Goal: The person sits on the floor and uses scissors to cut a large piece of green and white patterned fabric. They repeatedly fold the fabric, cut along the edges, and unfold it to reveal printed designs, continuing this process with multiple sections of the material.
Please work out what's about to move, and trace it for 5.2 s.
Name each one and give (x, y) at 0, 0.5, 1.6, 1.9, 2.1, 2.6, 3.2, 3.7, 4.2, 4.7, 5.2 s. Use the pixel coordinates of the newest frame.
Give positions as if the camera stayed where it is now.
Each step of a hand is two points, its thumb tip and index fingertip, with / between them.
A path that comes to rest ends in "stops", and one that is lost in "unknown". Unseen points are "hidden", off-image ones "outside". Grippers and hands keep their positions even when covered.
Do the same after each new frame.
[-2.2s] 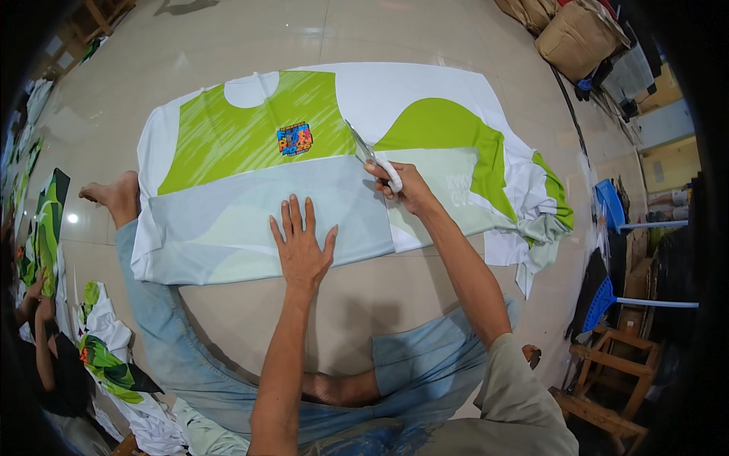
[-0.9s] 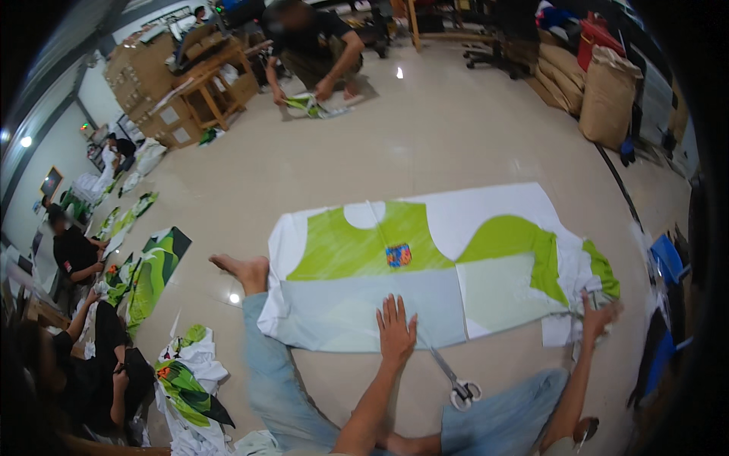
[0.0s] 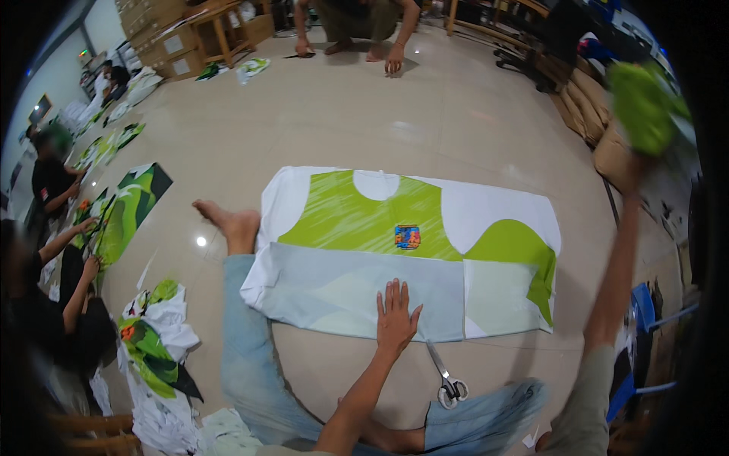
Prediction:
white-handled scissors: (445, 378) (445, 378) (522, 290) (519, 320) (509, 352) (469, 344) (466, 335) (454, 322) (450, 326) (448, 325) (448, 309)
green jersey front panel with logo: (362, 252) (362, 252) (368, 250) (372, 280) (370, 298) (363, 300) stops
crumpled green and white fabric piece: (644, 108) (433, 134) stops
left hand: (419, 307)/(402, 284) (412, 309)/(397, 286) (342, 266)/(319, 247) (333, 299)/(314, 276) (336, 317)/(317, 293) (444, 332)/(434, 298) (439, 329)/(440, 310) (442, 331)/(444, 313) (437, 330)/(438, 310) (433, 328)/(433, 309) (430, 328)/(430, 309)
right hand: (581, 145)/(591, 137) (391, 328)/(390, 315) (519, 295)/(530, 279) (510, 333)/(528, 316) (497, 363)/(516, 342) (469, 353)/(465, 342) (469, 343)/(461, 335) (450, 326)/(449, 316) (446, 326)/(447, 317) (442, 326)/(443, 318) (444, 312)/(442, 307)

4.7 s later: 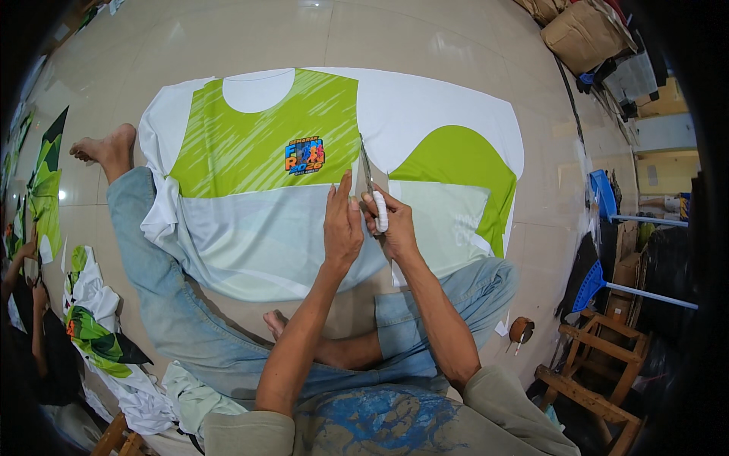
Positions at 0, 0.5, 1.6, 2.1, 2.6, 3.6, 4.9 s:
white-handled scissors: (372, 194) (368, 173) (361, 153) (357, 139) (355, 124) (395, 101) (447, 144)
green jersey front panel with logo: (267, 184) (267, 184) (267, 184) (267, 184) (267, 184) (267, 184) (203, 226)
left hand: (352, 201)/(348, 176) (347, 201)/(344, 177) (347, 201)/(342, 178) (347, 200)/(342, 176) (348, 201)/(344, 177) (353, 202)/(347, 179) (144, 236)/(138, 219)
right hand: (365, 197)/(367, 186) (363, 178)/(362, 172) (355, 150)/(353, 155) (350, 135)/(348, 138) (347, 121)/(346, 124) (386, 104)/(393, 105) (448, 152)/(443, 135)

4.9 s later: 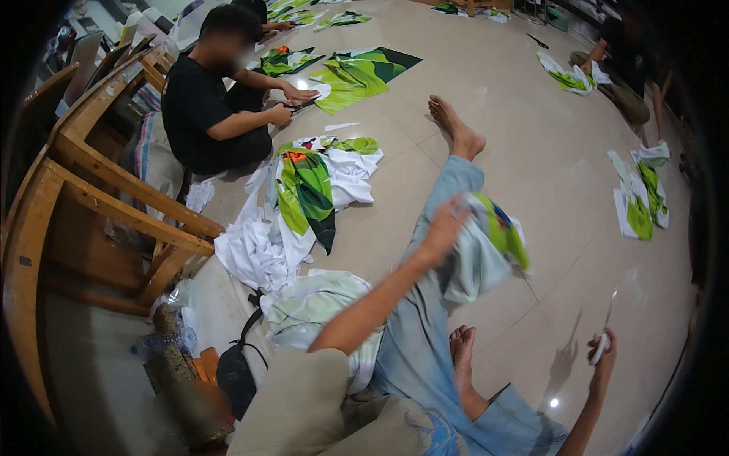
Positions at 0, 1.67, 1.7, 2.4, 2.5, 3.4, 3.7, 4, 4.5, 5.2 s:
white-handled scissors: (604, 334) (583, 391) stops
green jersey front panel with logo: (487, 245) (321, 197) stops
large green wave-patterned fabric with lettering: (319, 313) (619, 219) (640, 228) (548, 265) (528, 270) (508, 262) (501, 266) (491, 274) (484, 280) (527, 282)

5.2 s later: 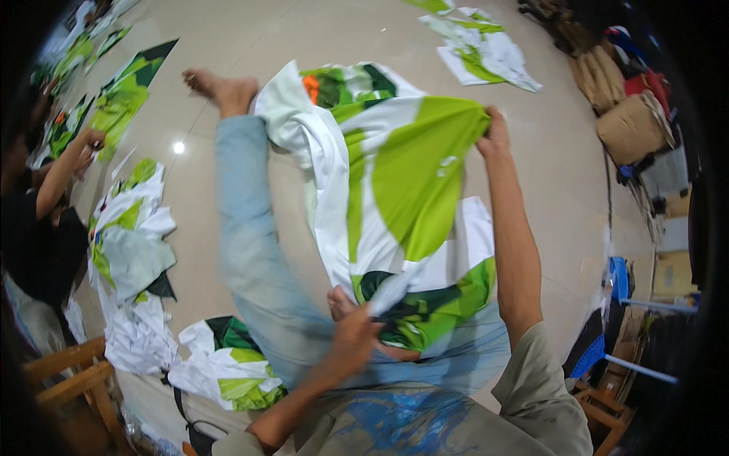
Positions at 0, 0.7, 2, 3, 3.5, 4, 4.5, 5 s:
large green wave-patterned fabric with lettering: (387, 194) (597, 160) (515, 69) (480, 132) (465, 156) (459, 157) stops
right hand: (482, 104)/(474, 101) (682, 189)/(683, 185) (679, 136)/(677, 134) (568, 238)/(564, 234) (539, 245)/(539, 242) (536, 247)/(534, 244) (539, 249)/(538, 248) (536, 243)/(537, 246)

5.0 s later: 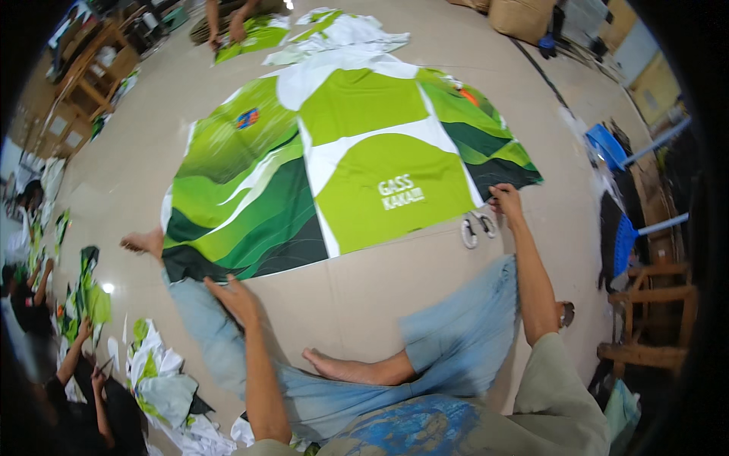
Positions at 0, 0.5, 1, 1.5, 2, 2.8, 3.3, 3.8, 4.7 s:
large green wave-patterned fabric with lettering: (347, 171) (324, 173) (322, 158) (320, 168) (352, 165) (355, 168) (359, 167) (350, 160) (301, 61)
left hand: (230, 277)/(208, 275) (202, 259)/(205, 265) (201, 260)/(208, 263) (209, 264)/(221, 265) (206, 272)/(218, 268) (208, 271)/(221, 269) (210, 272)/(221, 270) (211, 256)/(225, 256) (65, 132)/(80, 141)
right hand: (490, 187)/(494, 187) (496, 182)/(496, 178) (507, 179)/(503, 176) (495, 183)/(491, 180) (466, 187)/(472, 172) (464, 205)/(467, 195) (456, 210)/(471, 195) (487, 193)/(508, 195) (562, 51)/(557, 42)

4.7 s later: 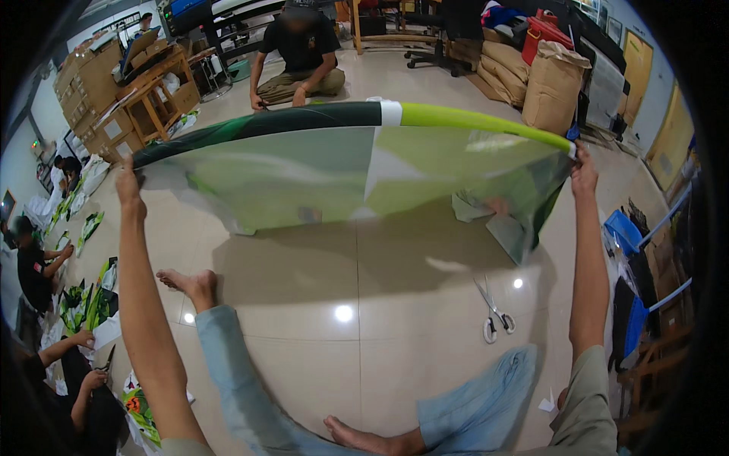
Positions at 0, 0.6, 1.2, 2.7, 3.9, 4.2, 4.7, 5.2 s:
large green wave-patterned fabric with lettering: (364, 165) (387, 220) (382, 258) (382, 276) (368, 283) (369, 281) stops
left hand: (124, 150)/(137, 166) (162, 291)/(176, 295) (216, 325)/(222, 328) (262, 300)/(247, 283) (258, 306)/(255, 304) (261, 300)/(254, 292) (306, 348)/(283, 333) (310, 360)/(284, 348)
right hand: (581, 149)/(576, 140) (561, 234)/(558, 224) (546, 267)/(543, 261) (484, 243)/(489, 228) (449, 257)/(450, 254) (450, 252)/(450, 243) (410, 345)/(412, 313) unknown

